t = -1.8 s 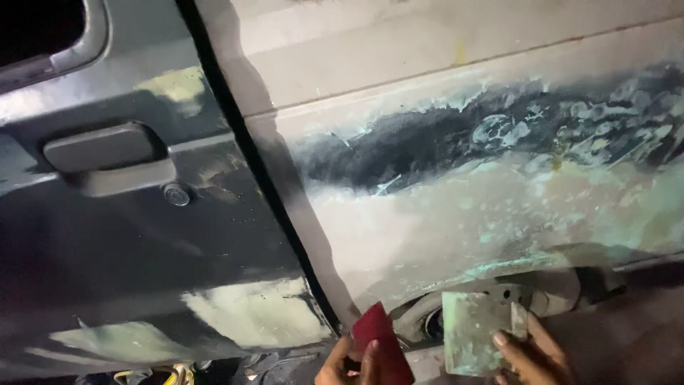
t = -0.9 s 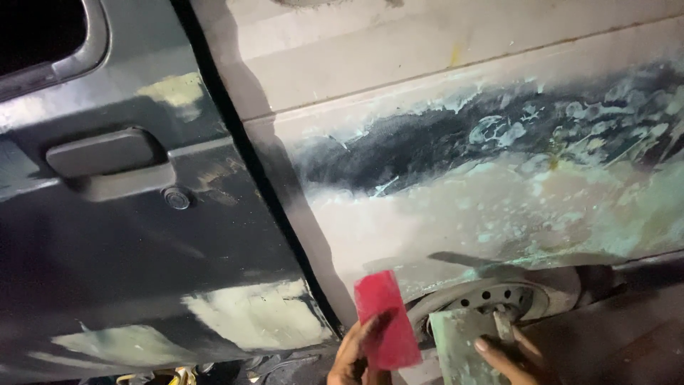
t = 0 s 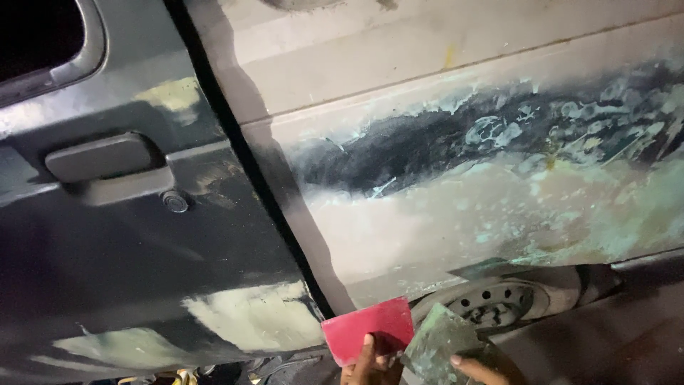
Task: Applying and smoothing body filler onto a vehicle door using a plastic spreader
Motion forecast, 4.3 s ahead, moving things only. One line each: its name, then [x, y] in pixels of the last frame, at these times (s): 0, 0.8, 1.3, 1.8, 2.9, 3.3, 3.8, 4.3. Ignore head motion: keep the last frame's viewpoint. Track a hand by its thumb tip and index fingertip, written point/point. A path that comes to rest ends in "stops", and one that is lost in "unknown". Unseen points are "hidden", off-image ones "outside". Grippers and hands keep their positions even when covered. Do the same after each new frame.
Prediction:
red plastic spreader: [369, 329] [391, 348] [406, 350] [398, 346] [398, 342] [404, 344] [423, 340] [386, 329]
filler-stained metal scraper: [452, 341] [454, 336] [462, 333] [472, 320] [455, 338] [487, 320] [419, 147] [414, 256]
left hand: [368, 338]/[374, 348] [408, 344]/[390, 347] [390, 343]/[379, 337] [391, 346]/[387, 335] [393, 341]/[379, 318] [405, 345]/[384, 337] [420, 340]/[414, 336] [380, 326]/[378, 336]

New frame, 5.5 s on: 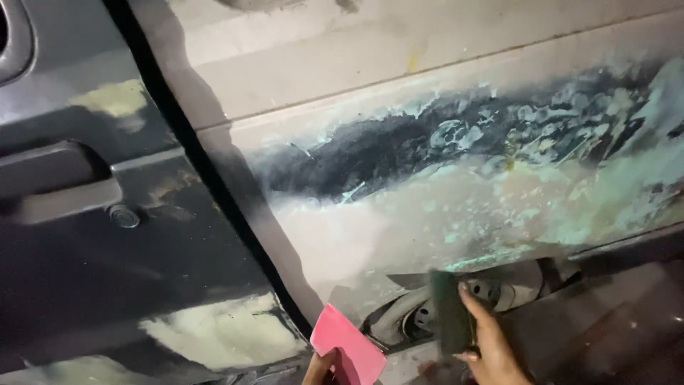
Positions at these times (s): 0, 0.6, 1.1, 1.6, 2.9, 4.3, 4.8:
red plastic spreader: hidden [387, 349] [383, 358] [378, 352] [384, 351] [384, 349] [353, 339]
filler-stained metal scraper: [451, 312] [438, 332] [427, 349] [426, 335] [420, 309] [414, 335] [437, 309]

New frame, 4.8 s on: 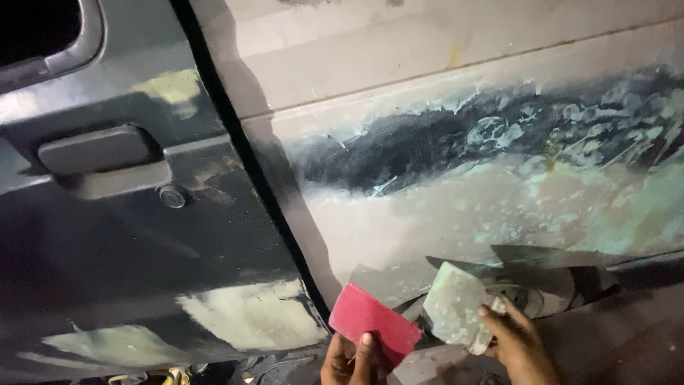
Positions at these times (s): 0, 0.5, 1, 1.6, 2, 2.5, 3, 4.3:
red plastic spreader: [374, 326] [346, 319] [355, 325] [381, 330] [385, 332] [365, 320] [388, 326] [415, 342]
filler-stained metal scraper: [460, 306] [446, 316] [420, 334] [442, 328] [447, 324] [453, 316] [462, 310] [491, 300]
left hand: [368, 333]/[361, 317] [350, 329]/[328, 321] [369, 337]/[343, 322] [389, 343]/[368, 324] [390, 343]/[370, 320] [368, 336]/[355, 338] [392, 342]/[381, 327] [417, 351]/[400, 326]
right hand: [484, 306]/[487, 298] [454, 330]/[449, 336] [434, 360]/[423, 348] [442, 373]/[451, 336] [451, 369]/[457, 332] [458, 348]/[463, 320] [486, 350]/[472, 318] [501, 305]/[508, 293]

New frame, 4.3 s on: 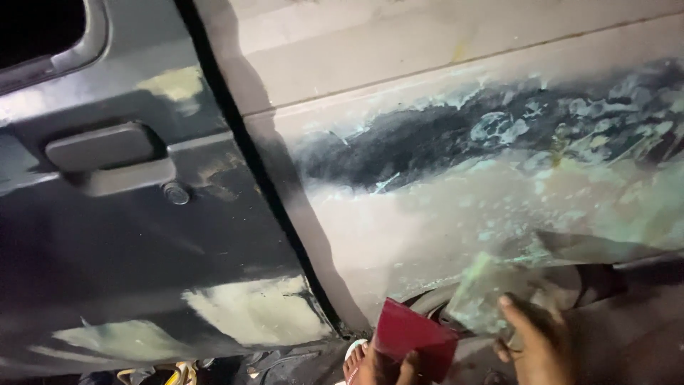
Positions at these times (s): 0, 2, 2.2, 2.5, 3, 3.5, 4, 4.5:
red plastic spreader: [415, 339] [422, 357] [412, 343] [405, 338] [406, 341] [404, 343] [399, 342] [395, 342]
filler-stained metal scraper: [491, 297] [474, 301] [475, 297] [464, 301] [460, 309] [447, 318] [442, 325] [442, 335]
left hand: [417, 348]/[400, 323] [398, 364]/[360, 338] [409, 352]/[405, 344] [393, 338]/[396, 345] [396, 343]/[379, 371] [394, 344]/[376, 371] [392, 343]/[385, 365] [388, 343]/[382, 362]
right hand: [500, 303]/[508, 291] [486, 307]/[497, 297] [487, 305]/[499, 290] [475, 313]/[489, 289] [469, 317]/[475, 300] [455, 331]/[459, 315] [452, 343]/[451, 318] [449, 348]/[445, 331]

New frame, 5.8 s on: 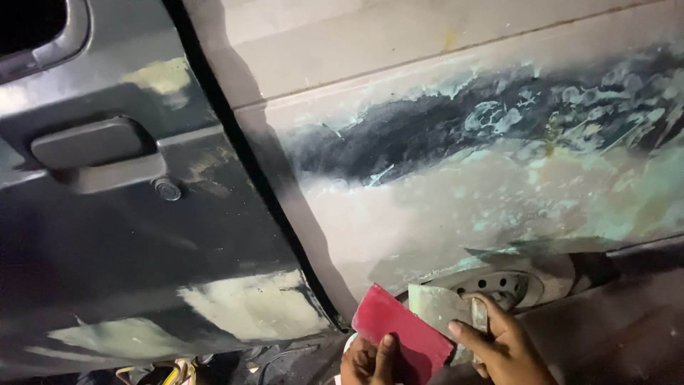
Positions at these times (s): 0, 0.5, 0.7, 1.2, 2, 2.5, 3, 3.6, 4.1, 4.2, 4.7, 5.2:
red plastic spreader: [403, 334] [370, 319] [373, 316] [386, 322] [406, 332] [387, 323] [399, 330] [396, 326] [385, 317] [379, 308] [362, 319] [380, 318]
filler-stained metal scraper: [445, 312] [442, 350] [472, 298] [465, 295] [464, 300] [452, 336] [471, 297] [467, 312] [466, 319] [466, 317] [461, 306] [476, 281]
left hand: [393, 332]/[381, 366] [362, 327]/[359, 314] [369, 324]/[372, 324] [411, 348]/[361, 335] [396, 333]/[399, 339] [376, 330]/[377, 345] [388, 336]/[384, 325] [390, 339]/[393, 318] [375, 337]/[385, 307] [380, 343]/[376, 296] [370, 328]/[315, 311] [375, 322]/[353, 315]
right hand: [454, 326]/[454, 308] [459, 348]/[453, 320] [482, 302]/[493, 282] [481, 305]/[486, 292] [476, 313]/[488, 296] [461, 334]/[463, 313] [473, 317]/[473, 299] [476, 310]/[475, 294] [479, 322]/[480, 290] [476, 312]/[477, 292] [472, 308]/[474, 299] [487, 296]/[492, 276]

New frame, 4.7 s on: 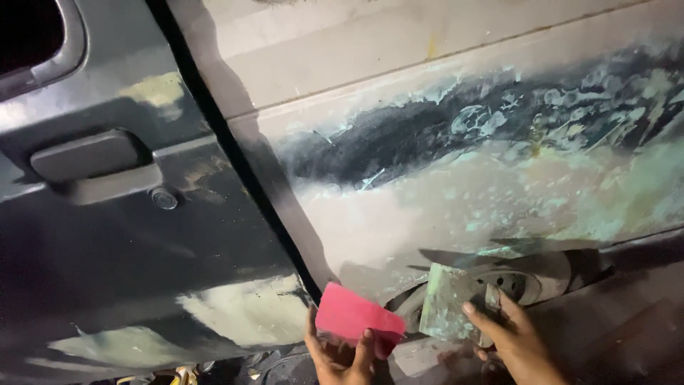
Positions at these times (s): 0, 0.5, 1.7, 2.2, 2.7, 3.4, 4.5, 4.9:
red plastic spreader: [359, 320] [377, 319] [372, 315] [372, 318] [361, 316] [371, 318] [370, 311] [355, 319]
filler-stained metal scraper: [456, 305] [470, 280] [400, 237] [505, 175] [451, 120] [360, 204] [413, 254] [438, 292]
left hand: [366, 329]/[312, 313] [372, 323]/[351, 317] [372, 327]/[371, 318] [369, 329]/[371, 316] [353, 310]/[355, 313] [363, 316]/[362, 319] [369, 326]/[366, 314] [347, 323]/[343, 329]
right hand: [466, 306]/[469, 298] [481, 294]/[486, 275] [426, 263]/[387, 245] [519, 199]/[538, 162] [461, 153]/[458, 117] [383, 230]/[367, 209] [414, 262]/[418, 243] [445, 300]/[447, 283]

